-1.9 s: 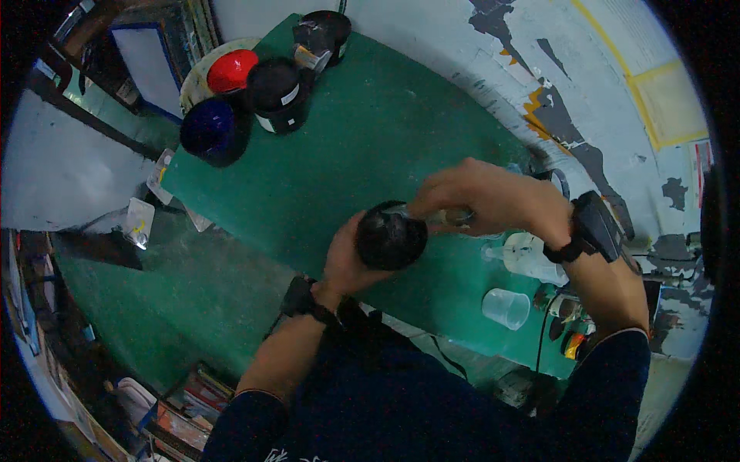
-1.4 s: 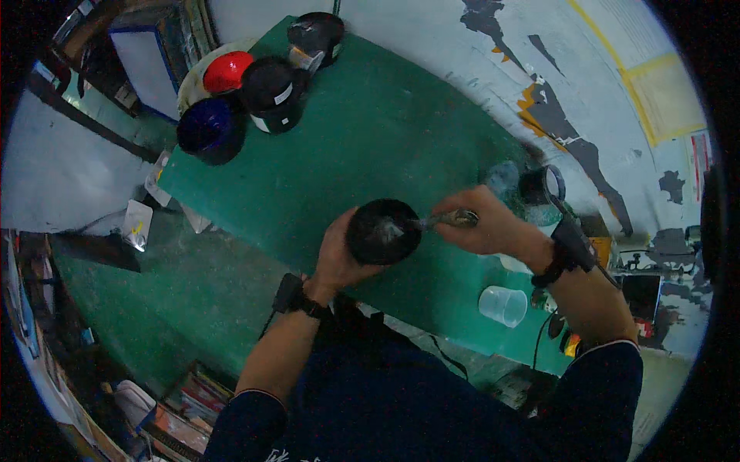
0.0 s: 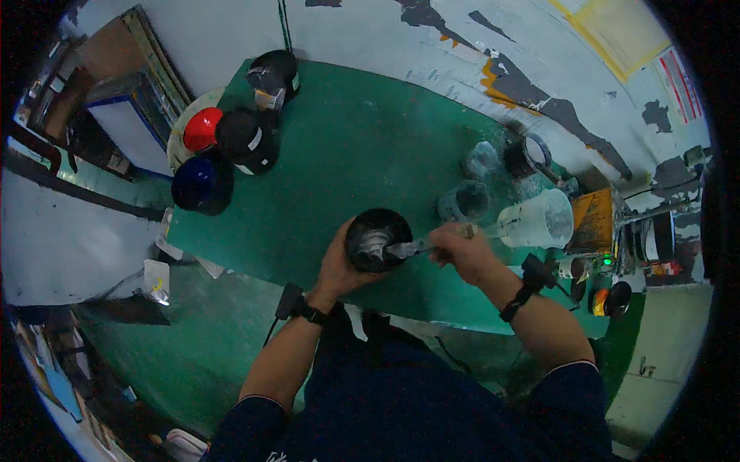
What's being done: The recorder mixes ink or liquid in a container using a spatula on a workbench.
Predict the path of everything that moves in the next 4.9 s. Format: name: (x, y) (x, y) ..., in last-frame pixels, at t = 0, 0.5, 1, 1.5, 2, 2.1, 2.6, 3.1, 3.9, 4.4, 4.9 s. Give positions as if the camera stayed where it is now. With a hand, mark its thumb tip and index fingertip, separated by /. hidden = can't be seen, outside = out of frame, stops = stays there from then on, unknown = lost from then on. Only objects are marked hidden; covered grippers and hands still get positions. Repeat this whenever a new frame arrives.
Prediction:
metal spatula with wooden handle: (425, 244) (430, 230) (427, 239) (428, 227) (431, 237) (439, 236) (430, 229) (445, 229) (440, 234) (436, 225) (447, 223)
right hand: (436, 233)/(434, 241) (438, 239)/(435, 224) (439, 229)/(436, 235) (432, 235)/(434, 224) (440, 229)/(439, 235) (453, 229)/(451, 233) (429, 236)/(428, 229) (461, 222)/(455, 228) (452, 222)/(450, 231) (435, 230)/(433, 227) (458, 217)/(453, 220)

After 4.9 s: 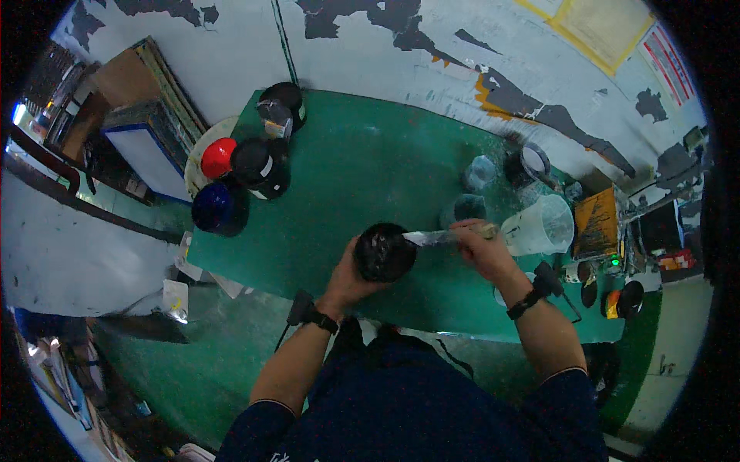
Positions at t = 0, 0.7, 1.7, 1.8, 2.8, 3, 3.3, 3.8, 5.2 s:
metal spatula with wooden handle: (446, 236) (446, 247) (446, 239) (441, 240) (431, 242) (434, 252) (448, 241) (433, 250) (435, 245)
left hand: (392, 282)/(367, 234) (390, 284)/(372, 231) (390, 287)/(372, 233) (390, 287)/(372, 234) (387, 288)/(373, 234) (388, 287)/(373, 233) (388, 288)/(374, 233) (386, 287)/(372, 231) (407, 283)/(372, 251)
right hand: (457, 229)/(453, 233) (457, 241)/(452, 242) (455, 241)/(452, 237) (448, 245)/(445, 237) (432, 249)/(430, 243) (440, 246)/(437, 247) (458, 240)/(455, 238) (440, 244)/(438, 245) (434, 249)/(434, 247)

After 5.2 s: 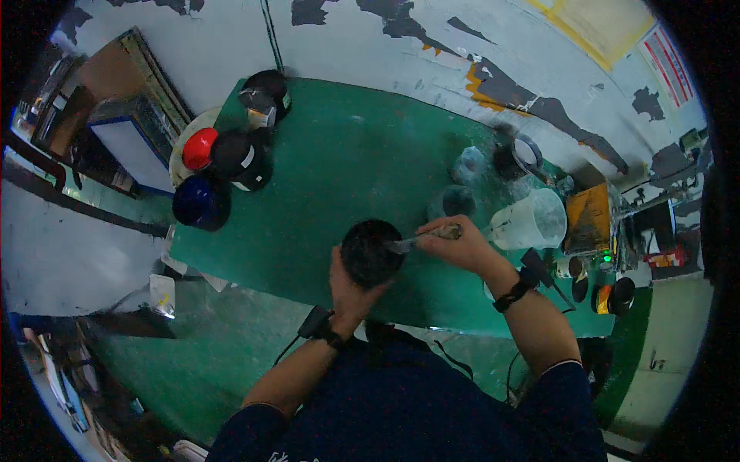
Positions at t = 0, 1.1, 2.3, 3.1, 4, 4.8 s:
black ink container: (372, 253) (369, 247) (361, 251) (364, 250) (360, 251) (352, 250)
metal spatula with wooden handle: (421, 239) (439, 235) (410, 248) (411, 250) (422, 238) (418, 235)
left hand: (392, 278)/(356, 245) (375, 286)/(353, 233) (365, 283)/(342, 231) (366, 284)/(344, 230) (365, 284)/(347, 232) (354, 288)/(328, 243)
right hand: (420, 243)/(419, 240) (451, 229)/(445, 228) (411, 249)/(411, 247) (417, 245)/(415, 245) (436, 231)/(433, 234) (421, 239)/(419, 233)

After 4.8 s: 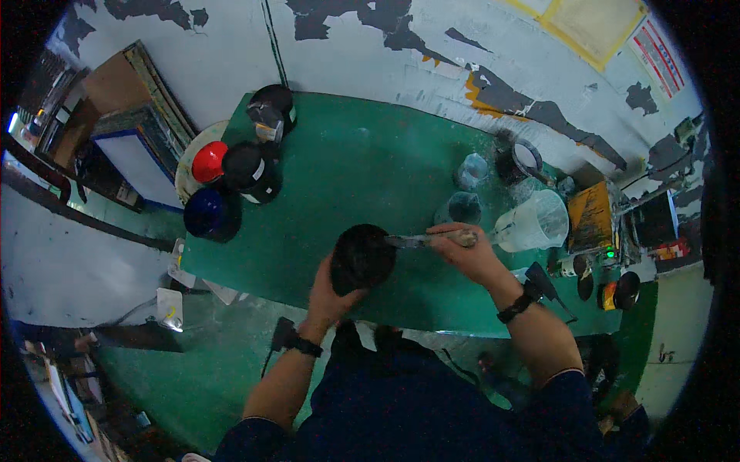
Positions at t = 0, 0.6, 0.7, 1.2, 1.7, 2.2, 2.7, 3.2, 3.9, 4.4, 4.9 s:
metal spatula with wooden handle: (428, 240) (427, 240) (426, 234) (422, 253) (415, 252) (427, 248) (416, 268) (405, 274) (401, 283) stops
left hand: (367, 295)/(339, 252) (373, 288)/(349, 245) (374, 291)/(353, 244) (372, 292)/(357, 241) (369, 287)/(359, 237) (358, 291)/(349, 242) (370, 289)/(348, 240) (354, 293)/(348, 239) (343, 286)/(362, 237) (344, 297)/(339, 239) (351, 295)/(346, 244)
right hand: (431, 244)/(429, 239) (433, 235)/(430, 236) (429, 237)/(426, 232) (429, 246)/(427, 247) (415, 259)/(415, 250) (428, 254)/(428, 244) (427, 263)/(421, 266) (403, 275)/(403, 272) (400, 286)/(402, 283) (407, 287)/(413, 280) (409, 282)/(406, 285)

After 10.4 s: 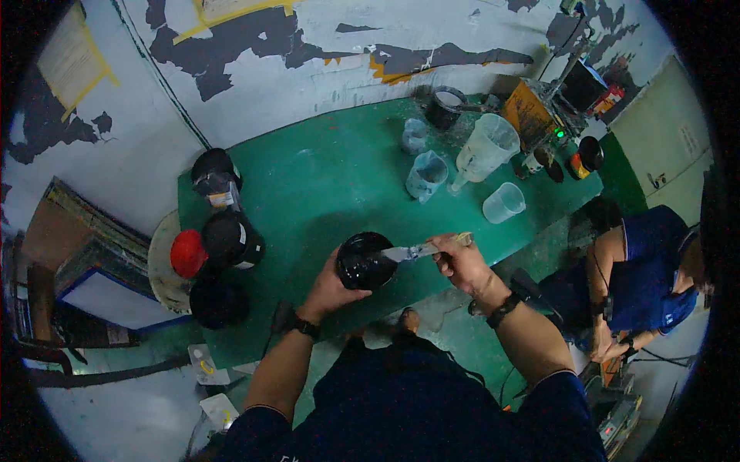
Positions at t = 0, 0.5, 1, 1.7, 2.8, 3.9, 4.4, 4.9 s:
metal spatula with wooden handle: (425, 248) (409, 258) (411, 250) (407, 250) (423, 242) (404, 252) (398, 244) (411, 236)
left hand: (369, 294)/(350, 243) (368, 294)/(349, 244) (370, 295)/(351, 245) (370, 293)/(352, 242) (366, 294)/(347, 243) (385, 303)/(347, 274) (372, 296)/(341, 253) (373, 300)/(335, 258)
right hand: (436, 239)/(427, 243) (413, 251)/(410, 255) (413, 252)/(411, 243) (410, 253)/(407, 242) (429, 232)/(424, 239) (400, 248)/(402, 251) (401, 247)/(398, 240) (415, 234)/(413, 233)

